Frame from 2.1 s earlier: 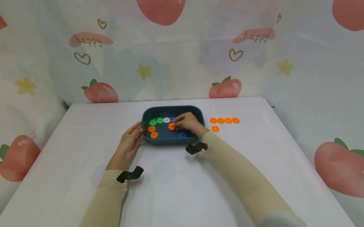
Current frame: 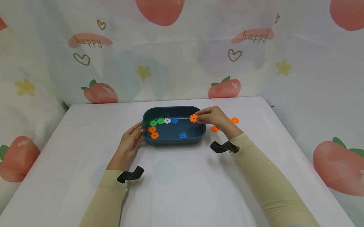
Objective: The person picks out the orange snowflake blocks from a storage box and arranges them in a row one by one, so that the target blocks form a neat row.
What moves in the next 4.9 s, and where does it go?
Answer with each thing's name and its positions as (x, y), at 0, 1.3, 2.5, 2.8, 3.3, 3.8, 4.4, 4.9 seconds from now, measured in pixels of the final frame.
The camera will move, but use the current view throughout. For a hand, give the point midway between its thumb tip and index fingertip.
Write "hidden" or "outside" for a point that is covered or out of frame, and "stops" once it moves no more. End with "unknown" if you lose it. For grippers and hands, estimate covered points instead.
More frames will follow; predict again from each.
orange snowflake block: (194, 119) (213, 122) (223, 128) stops
right hand: (203, 115) (221, 119) (232, 126) (231, 125) (232, 125) (227, 116) (191, 115) (172, 122)

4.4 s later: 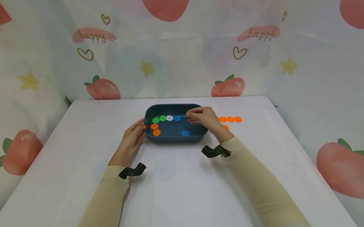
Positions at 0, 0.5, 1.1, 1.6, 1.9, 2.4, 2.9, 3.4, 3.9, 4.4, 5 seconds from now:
orange snowflake block: (156, 132) (156, 132) (156, 132) (155, 132) (156, 132) (156, 131) (157, 131) (157, 131) (162, 129) (167, 127) (178, 121)
right hand: (193, 113) (175, 120) (165, 128) (163, 131) (163, 131) (164, 131) (165, 129) (166, 129) (171, 127) (176, 125) (186, 119)

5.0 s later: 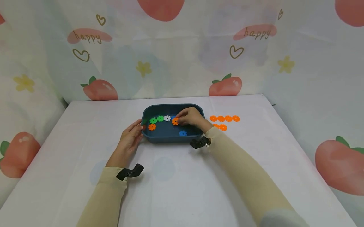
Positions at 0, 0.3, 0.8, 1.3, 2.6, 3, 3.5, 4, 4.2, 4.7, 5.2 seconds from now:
orange snowflake block: (176, 121) (178, 118) (183, 115) (192, 113) (211, 116) (218, 117) (224, 120) (230, 123) (231, 125) stops
right hand: (184, 119) (186, 116) (191, 114) (200, 111) (219, 114) (226, 115) (233, 118) (238, 121) (239, 122) stops

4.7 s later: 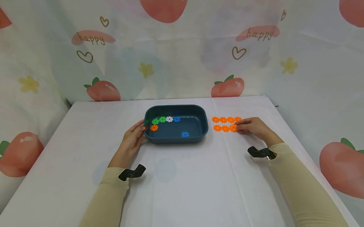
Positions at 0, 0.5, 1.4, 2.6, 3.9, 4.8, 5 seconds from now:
right hand: (241, 125) (242, 125) (232, 121) (200, 115) (168, 125) (162, 125) (161, 125)

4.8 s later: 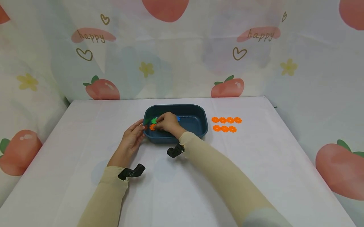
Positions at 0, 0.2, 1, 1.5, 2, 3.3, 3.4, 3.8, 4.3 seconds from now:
orange snowflake block: (153, 127) (152, 127) (153, 128) (154, 127) (155, 127) (164, 127) (166, 126) (174, 124) (180, 121)
right hand: (161, 124) (160, 125) (161, 126) (161, 126) (162, 125) (172, 125) (174, 124) (181, 122) (188, 119)

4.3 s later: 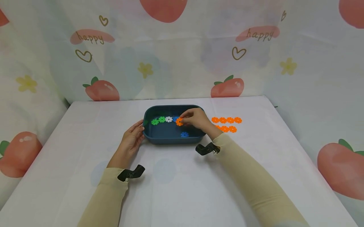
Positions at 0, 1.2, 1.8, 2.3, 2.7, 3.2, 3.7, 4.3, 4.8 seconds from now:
orange snowflake block: (180, 122) (195, 119) (204, 120) (211, 120) (220, 119) (230, 121) (238, 125) (241, 128) (241, 128)
right hand: (187, 120) (204, 117) (212, 118) (220, 117) (229, 117) (239, 120) (246, 123) (249, 126) (249, 126)

